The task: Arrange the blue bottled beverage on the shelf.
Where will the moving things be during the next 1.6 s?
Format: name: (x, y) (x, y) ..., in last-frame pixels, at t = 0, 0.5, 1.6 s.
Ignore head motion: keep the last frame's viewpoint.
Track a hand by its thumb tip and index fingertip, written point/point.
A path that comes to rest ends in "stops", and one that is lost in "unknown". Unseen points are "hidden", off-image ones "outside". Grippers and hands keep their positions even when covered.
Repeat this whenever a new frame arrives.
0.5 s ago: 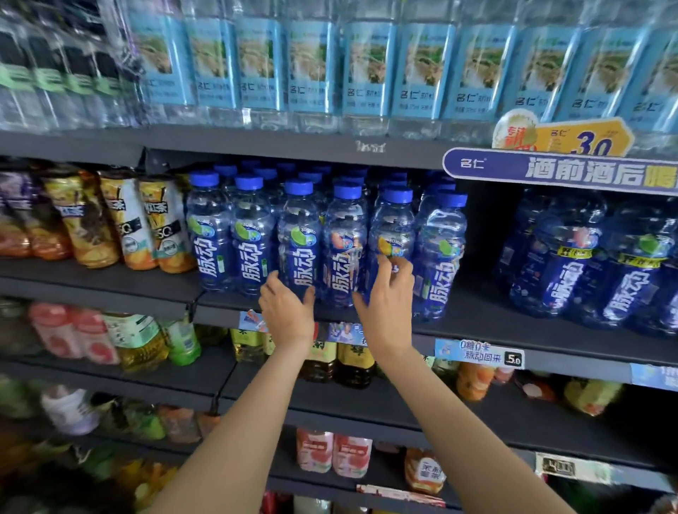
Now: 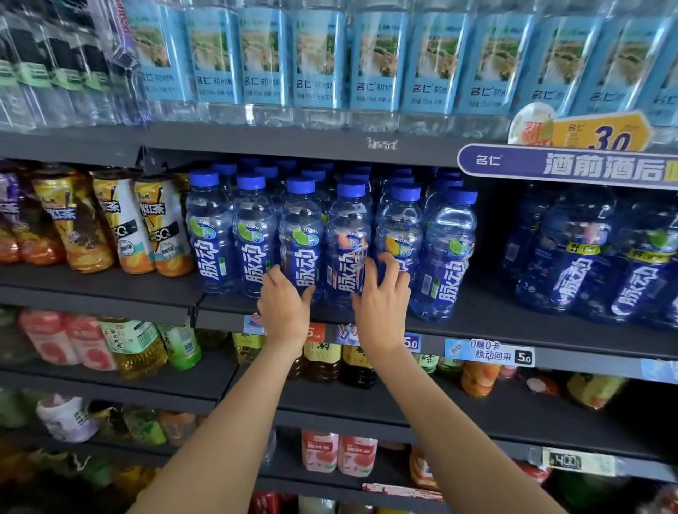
left hand: (309, 285)/(275, 265) (338, 283)/(320, 263) (412, 300)/(394, 273)
right hand: (354, 304)/(371, 265) (366, 281)/(387, 271) (456, 273)/(483, 244)

